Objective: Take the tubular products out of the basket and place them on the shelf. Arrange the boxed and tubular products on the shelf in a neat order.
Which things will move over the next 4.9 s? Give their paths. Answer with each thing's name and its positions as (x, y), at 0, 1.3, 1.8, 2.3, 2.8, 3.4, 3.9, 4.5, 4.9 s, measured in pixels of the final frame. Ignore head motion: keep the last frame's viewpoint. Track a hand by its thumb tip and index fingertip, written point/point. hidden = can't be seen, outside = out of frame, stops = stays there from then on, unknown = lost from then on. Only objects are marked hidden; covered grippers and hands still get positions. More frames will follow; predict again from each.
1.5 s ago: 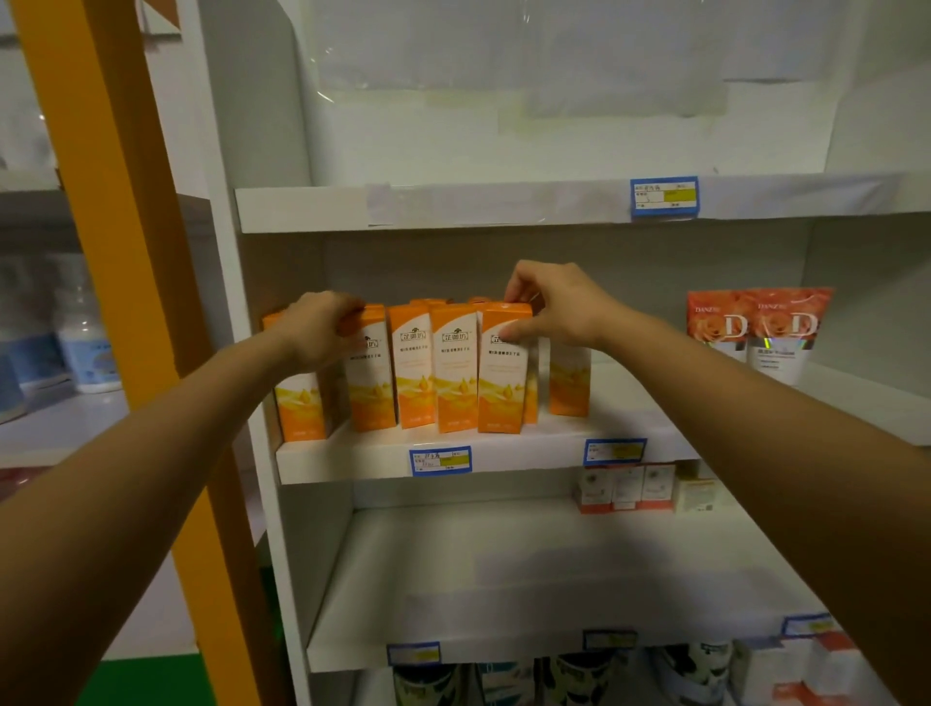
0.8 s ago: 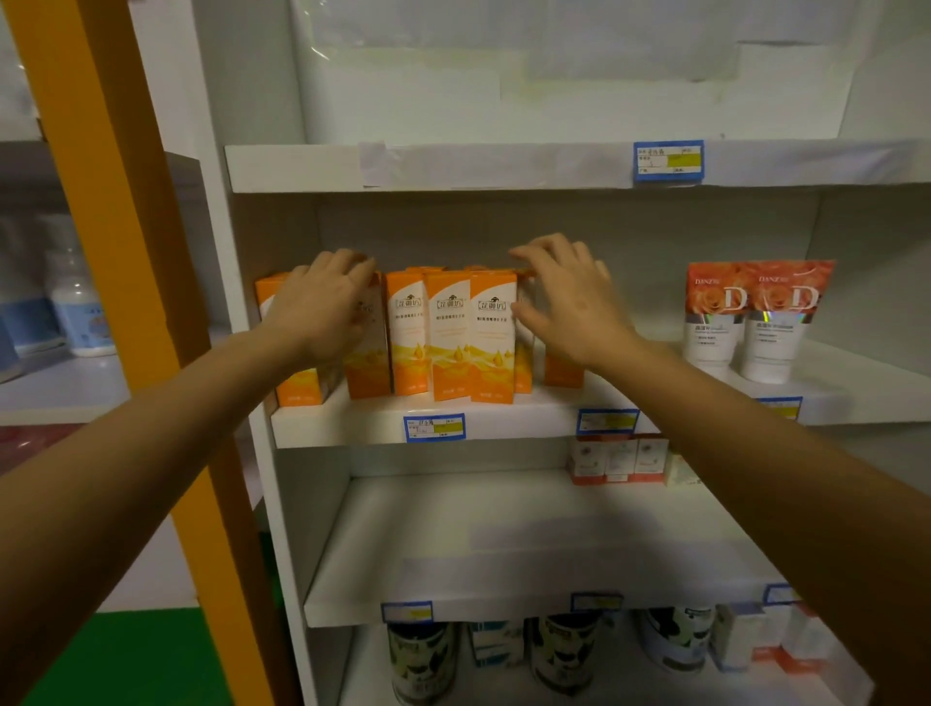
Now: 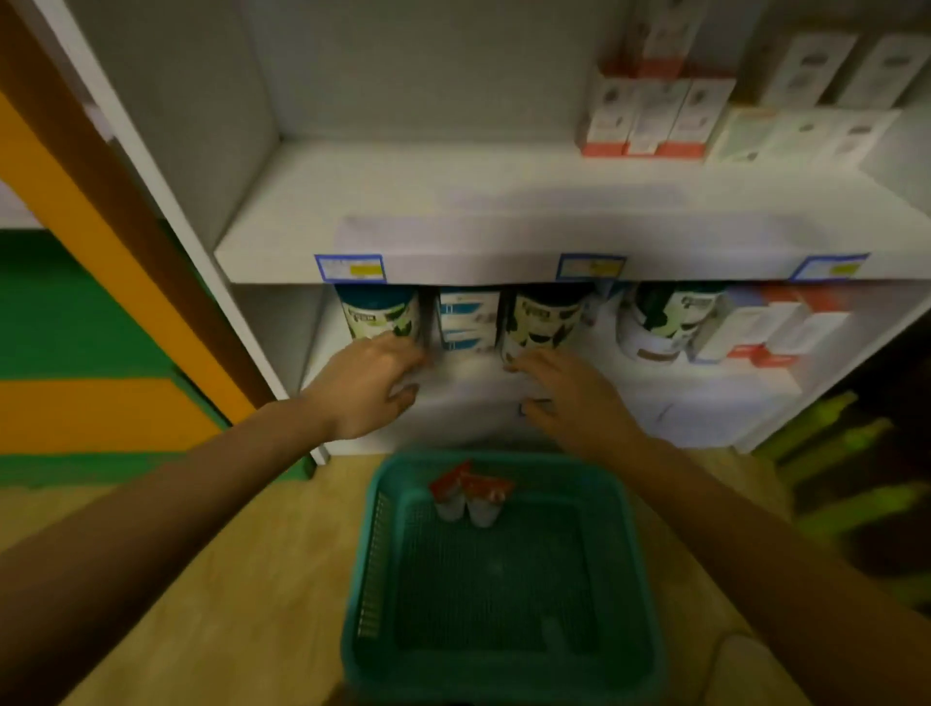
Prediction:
red and white rose tube: (451, 492) (458, 430) (583, 57) hidden outside outside stops
red and white rose tube: (487, 499) (542, 443) (834, 155) hidden hidden outside outside outside outside
left hand: (416, 384)/(419, 370) (456, 396)/(450, 398) outside unknown
right hand: (524, 396)/(508, 365) (557, 424)/(559, 415) (847, 87)/(825, 87) unknown

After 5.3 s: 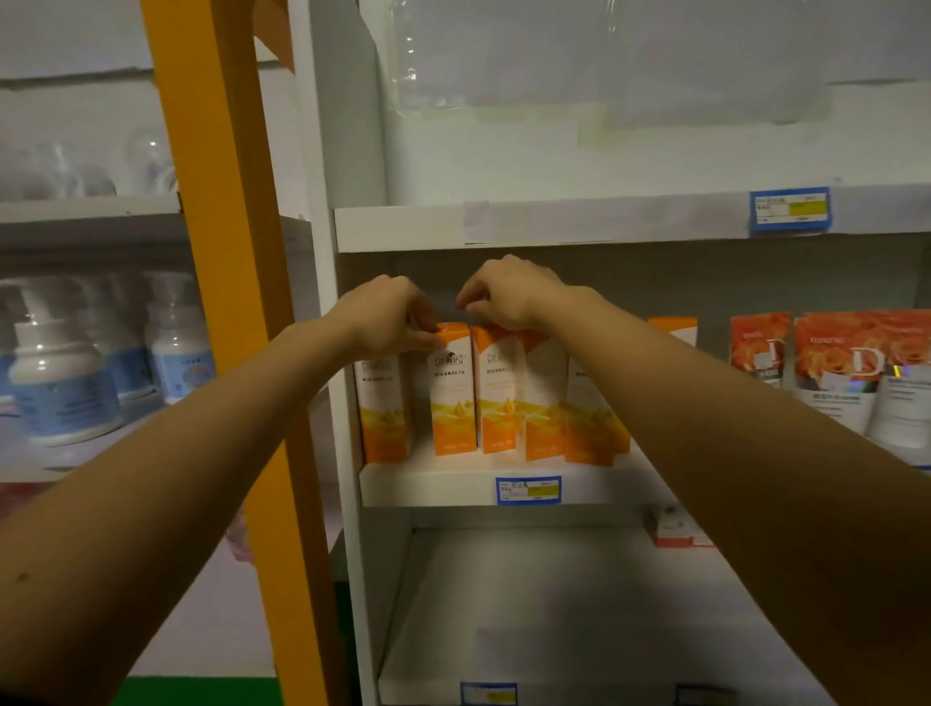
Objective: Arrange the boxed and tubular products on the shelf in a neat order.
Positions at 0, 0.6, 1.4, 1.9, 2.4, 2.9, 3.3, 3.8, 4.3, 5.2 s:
orange and white carton: (452, 389) (431, 393) (419, 396) (421, 398) (441, 406) stops
orange and white carton: (496, 389) (496, 389) (496, 389) (496, 389) (498, 389) (482, 380) (477, 385) hidden hidden hidden
orange and white carton: (544, 396) (544, 396) (544, 396) (544, 396) (544, 396) (544, 394) (523, 383) (476, 393) (483, 399) (483, 399)
left hand: (446, 343)/(433, 334) (428, 343)/(428, 325) (422, 335)/(426, 318) (447, 352)/(435, 316) (487, 331)/(453, 320) (480, 333)/(475, 319) (470, 341)/(468, 331) (470, 291)/(470, 321) (506, 302)/(498, 307) (516, 331)/(508, 329)
right hand: (464, 301)/(453, 295) (453, 338)/(453, 316) (435, 332)/(433, 327) (498, 299)/(501, 290) (530, 329)/(529, 319) (549, 347)/(531, 323) (529, 335)/(521, 314) (475, 345)/(473, 327) (559, 309)/(555, 286) (591, 349)/(582, 324)

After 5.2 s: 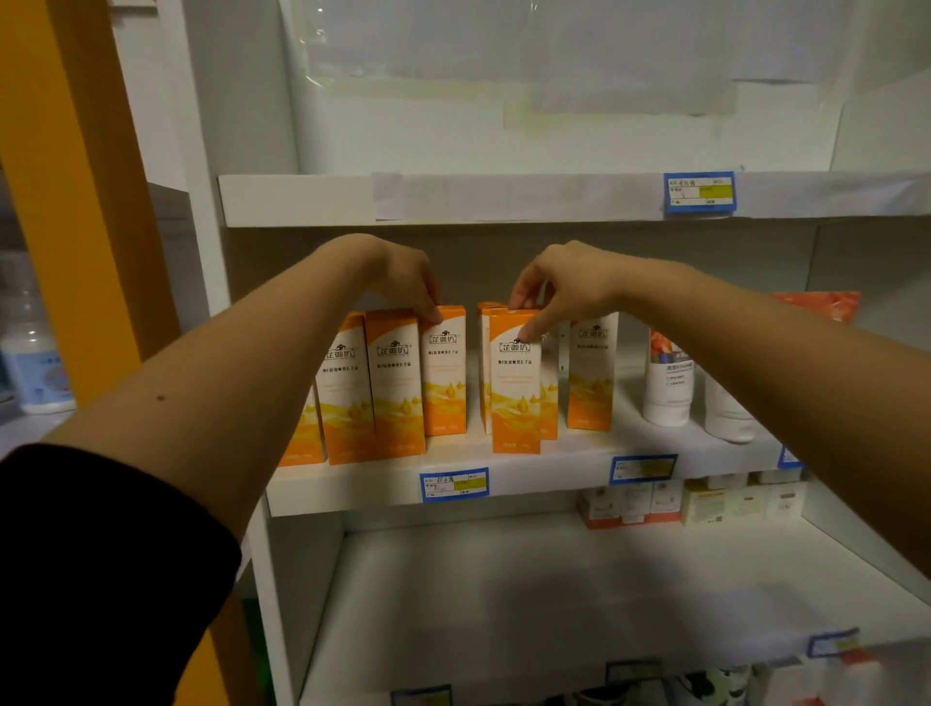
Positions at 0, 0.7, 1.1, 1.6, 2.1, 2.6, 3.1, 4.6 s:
orange and white carton: (515, 381) (445, 377) stops
orange and white carton: (550, 381) (550, 381) (550, 381) (540, 370) (545, 372) (540, 373) (512, 371) (499, 376)
left hand: (439, 317)/(433, 315) (418, 286)/(422, 276) (451, 274)/(451, 280) (515, 314)/(496, 315) (512, 311)/(490, 315) (492, 309)/(487, 312) (482, 319)/(488, 316) (518, 272)/(493, 302)
right hand: (515, 334)/(507, 309) (441, 333)/(435, 308) (494, 259)/(490, 254) (540, 331)/(532, 307) (546, 336)/(532, 303) (544, 333)/(531, 306) (515, 328)/(499, 302) (594, 318)/(584, 294)

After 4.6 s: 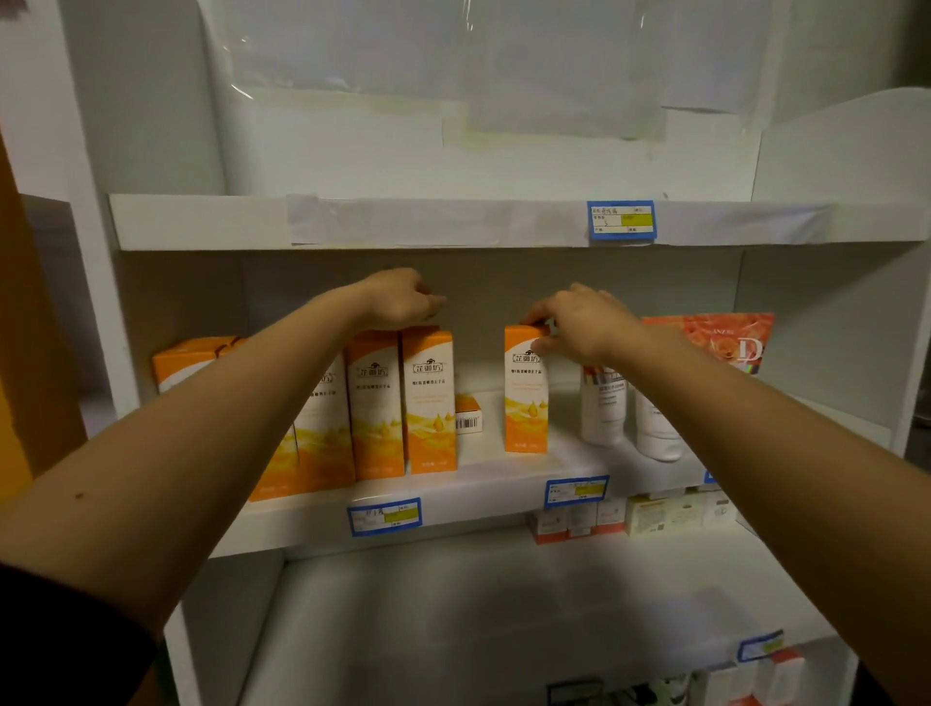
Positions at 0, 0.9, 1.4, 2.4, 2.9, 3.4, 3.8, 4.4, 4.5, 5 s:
orange and white carton: (527, 389) (529, 390) (497, 388) (477, 393) stops
orange and white carton: (467, 413) (467, 413) (467, 413) (492, 415) (502, 415) (519, 413) (514, 368) (523, 350) (528, 353) (514, 402)
left hand: (449, 296)/(424, 326) (501, 327)/(491, 314) (396, 328)/(389, 317) (347, 299)/(351, 286) (331, 293)/(334, 278) (339, 300)/(339, 286) (374, 303)/(372, 292) (411, 320)/(407, 316) (416, 321)/(411, 316) (441, 315)/(439, 301)
right hand: (526, 342)/(518, 316) (525, 344)/(519, 320) (499, 337)/(489, 310) (487, 398)/(467, 394) (483, 388)/(489, 399) (493, 401)/(508, 398) (502, 364)/(523, 379) (513, 375)/(541, 348) (513, 382)/(543, 353) (491, 437)/(530, 411)

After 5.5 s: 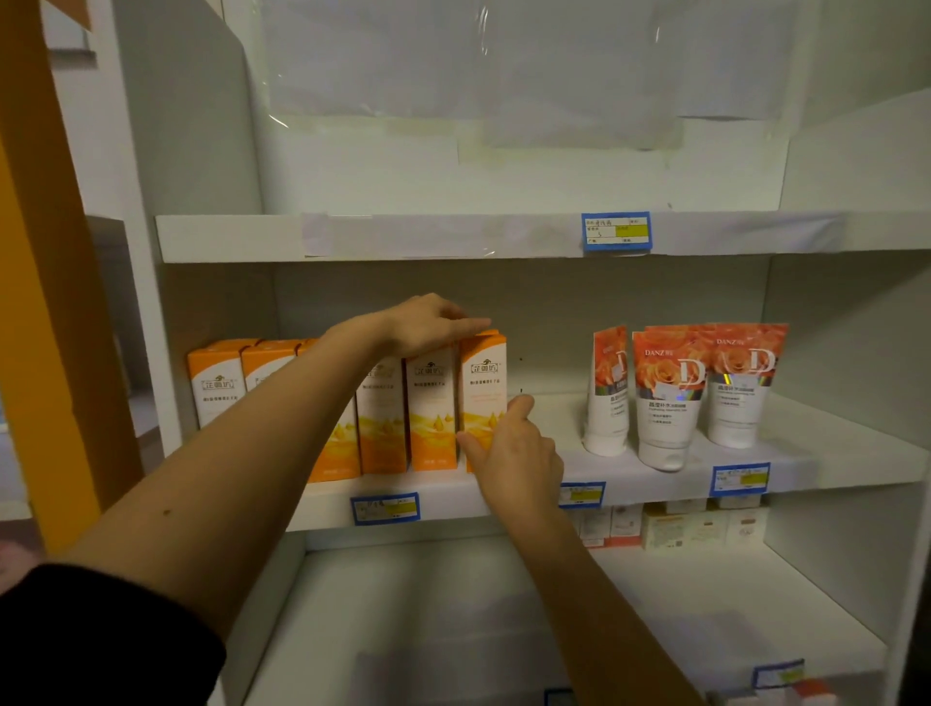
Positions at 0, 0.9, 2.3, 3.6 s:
red and white rose tube: (608, 390) (608, 390) (545, 394) (531, 402)
red and white rose tube: (669, 400) (669, 400) (633, 396) (604, 392)
left hand: (490, 320)/(478, 328) (482, 329)/(477, 330) (541, 332)/(534, 323) (656, 308)/(650, 305)
right hand: (460, 427)/(507, 402) (480, 423)/(532, 377) (647, 328)/(642, 321) (755, 328)/(730, 322)

